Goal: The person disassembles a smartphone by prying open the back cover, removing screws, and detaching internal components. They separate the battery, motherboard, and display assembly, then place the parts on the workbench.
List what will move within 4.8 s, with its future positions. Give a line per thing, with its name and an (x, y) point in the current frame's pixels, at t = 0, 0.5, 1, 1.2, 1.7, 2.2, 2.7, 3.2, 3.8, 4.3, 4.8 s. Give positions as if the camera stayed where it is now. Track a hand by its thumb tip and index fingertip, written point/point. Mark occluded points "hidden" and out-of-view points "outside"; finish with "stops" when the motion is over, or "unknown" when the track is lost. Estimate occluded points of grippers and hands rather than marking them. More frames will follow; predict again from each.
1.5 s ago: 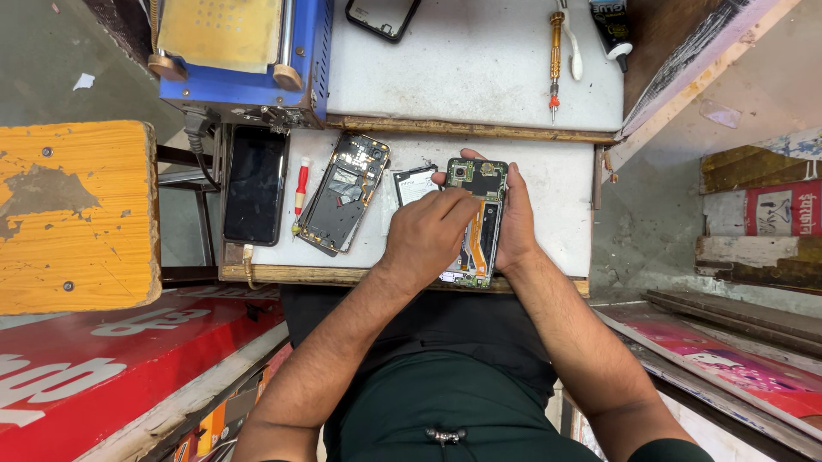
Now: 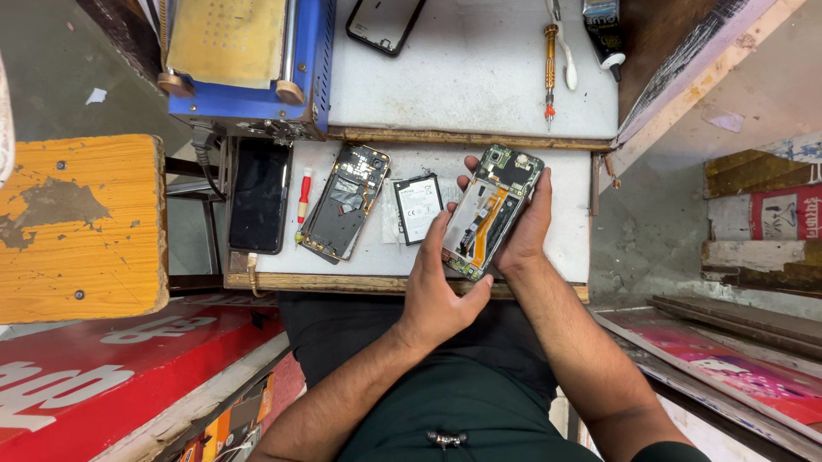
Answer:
phone chassis with orange flex cable: (491, 212) (508, 197) (498, 116) (455, 71) (444, 68) stops
green-backed display panel: hidden hidden (486, 225) (483, 221) (482, 224) (444, 228) (421, 201) (393, 205) (387, 217) (440, 262) (441, 263)
white Crown packaging sleeve: hidden hidden hidden hidden hidden (471, 221) (471, 221) (524, 179) (423, 228) stops
left hand: (487, 282)/(440, 214) (493, 281)/(450, 206) (480, 204)/(434, 107) (455, 137)/(424, 52) (449, 278)/(434, 229) (432, 266)/(442, 251) (416, 234)/(423, 221) (393, 243)/(400, 229) (401, 256)/(406, 239) (425, 296)/(425, 288) (426, 301)/(434, 283)
right hand: (553, 169)/(492, 150) (543, 174)/(488, 157) (538, 168)/(481, 157) (537, 167)/(481, 150) (519, 173)/(486, 149) (518, 188)/(500, 149) (496, 203)/(510, 158) (595, 189)/(634, 149) (510, 246)/(490, 237) (510, 166)/(499, 154) (515, 164)/(507, 158)

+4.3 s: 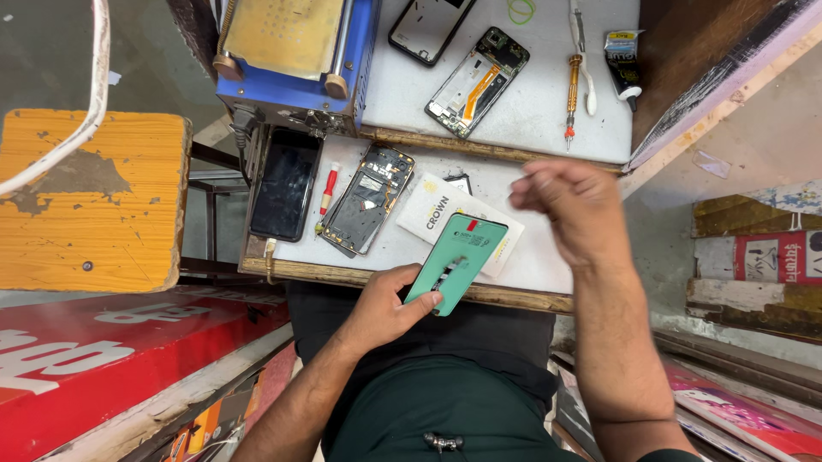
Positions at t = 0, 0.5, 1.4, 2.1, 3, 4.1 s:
green-backed display panel: (455, 264) (456, 265) (454, 272) (439, 267) (414, 225) (424, 216)
white Crown packaging sleeve: (459, 221) (459, 221) (459, 221) (432, 222) (540, 215) (460, 235)
left hand: (438, 296)/(437, 289) (439, 300)/(447, 284) (445, 303)/(451, 291) (432, 298)/(441, 284) (425, 259)/(426, 239) (446, 224)/(437, 208)
right hand: (532, 177)/(521, 166) (538, 176)/(530, 170) (463, 218)/(474, 181) (461, 229)/(462, 180) (496, 268)/(530, 171) (436, 253)/(465, 193)

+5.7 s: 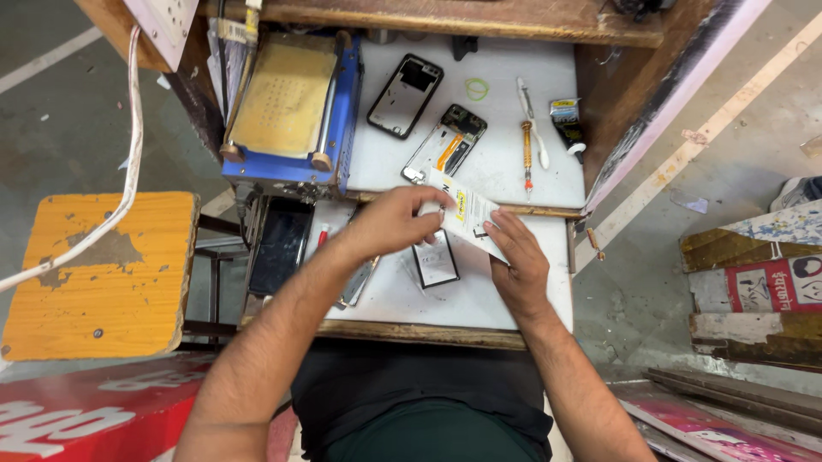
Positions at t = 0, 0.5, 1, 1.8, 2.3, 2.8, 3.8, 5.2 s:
phone chassis with orange flex cable: (444, 146) (444, 146) (444, 146) (444, 146) (444, 146) (444, 146) (447, 167) (450, 248)
white Crown packaging sleeve: (466, 216) (442, 225) (441, 225) (458, 182) hidden hidden hidden hidden
right hand: (500, 251)/(485, 222) (481, 252)/(457, 224) (481, 253)/(457, 227) (502, 223)/(486, 190) unknown

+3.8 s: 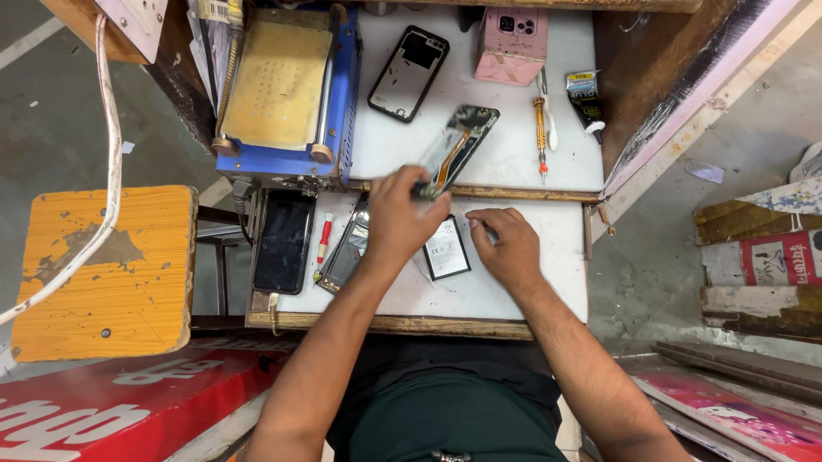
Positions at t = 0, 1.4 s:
phone chassis with orange flex cable: (456, 151) (460, 239)
left hand: (445, 201)/(426, 183) (429, 277)/(442, 263)
right hand: (473, 221)/(470, 215) (482, 237)/(479, 198)

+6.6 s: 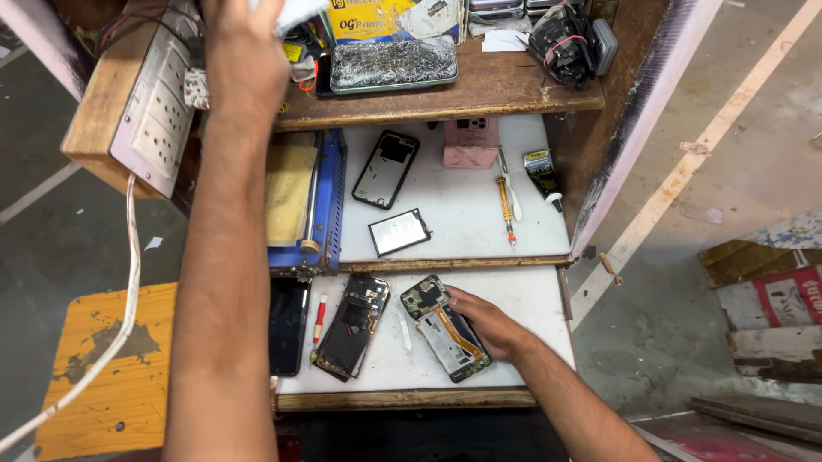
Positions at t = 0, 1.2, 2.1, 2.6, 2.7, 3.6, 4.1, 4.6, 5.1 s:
phone chassis with orange flex cable: (446, 329) (441, 329) (441, 329) (441, 329) (441, 329) (435, 330) (448, 382) (444, 417) (446, 423)
yellow-backed Meetoo display panel: hidden (448, 379) (380, 369) (419, 411) (399, 433) (372, 378) (360, 410) (351, 430) (352, 437)
white and blue LCD packaging sleeve: (298, 12) (447, 361) (505, 201) (500, 210) stops
left hand: (276, 18)/outside (427, 407)/(430, 392) (358, 416)/(350, 416) (414, 449)/(359, 389) outside/(367, 396) (343, 408)/(396, 370) (319, 453)/(397, 397) outside/(398, 416) outside/(397, 424)
right hand: (452, 303)/(436, 287) (430, 372)/(446, 324) (493, 242)/(527, 188) (446, 364)/(434, 338) (438, 391)/(422, 372) (441, 350)/(442, 283) (472, 380)/(469, 331) (469, 419)/(467, 370) (473, 431)/(471, 379)

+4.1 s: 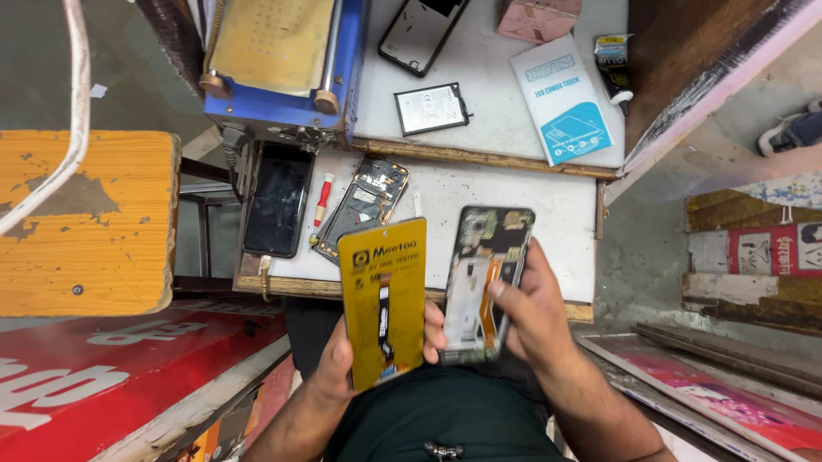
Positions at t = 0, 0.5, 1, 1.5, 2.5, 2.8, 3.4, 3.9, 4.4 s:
phone chassis with orange flex cable: (485, 285) (483, 321) (487, 328) (487, 327) (505, 268) (502, 268) (488, 236) (476, 234) (470, 229)
yellow-backed Meetoo display panel: (383, 303) (374, 323) (373, 330) (374, 328) (399, 287) (422, 267) (359, 218) (366, 207) (362, 210)
left hand: (337, 344)/(418, 294) (314, 365)/(417, 314) (307, 373)/(414, 322) (311, 368)/(414, 318) (409, 338)/(395, 261) (430, 325)/(409, 261) (347, 231)/(346, 208) (356, 230)/(338, 205) (312, 222)/(299, 204)
right hand: (497, 287)/(499, 236) (491, 324)/(495, 276) (496, 336)/(501, 286) (497, 338)/(503, 287) (519, 230)/(484, 197) (539, 241)/(485, 198) (461, 252)/(465, 187) (451, 253)/(443, 201) (456, 258)/(443, 213)

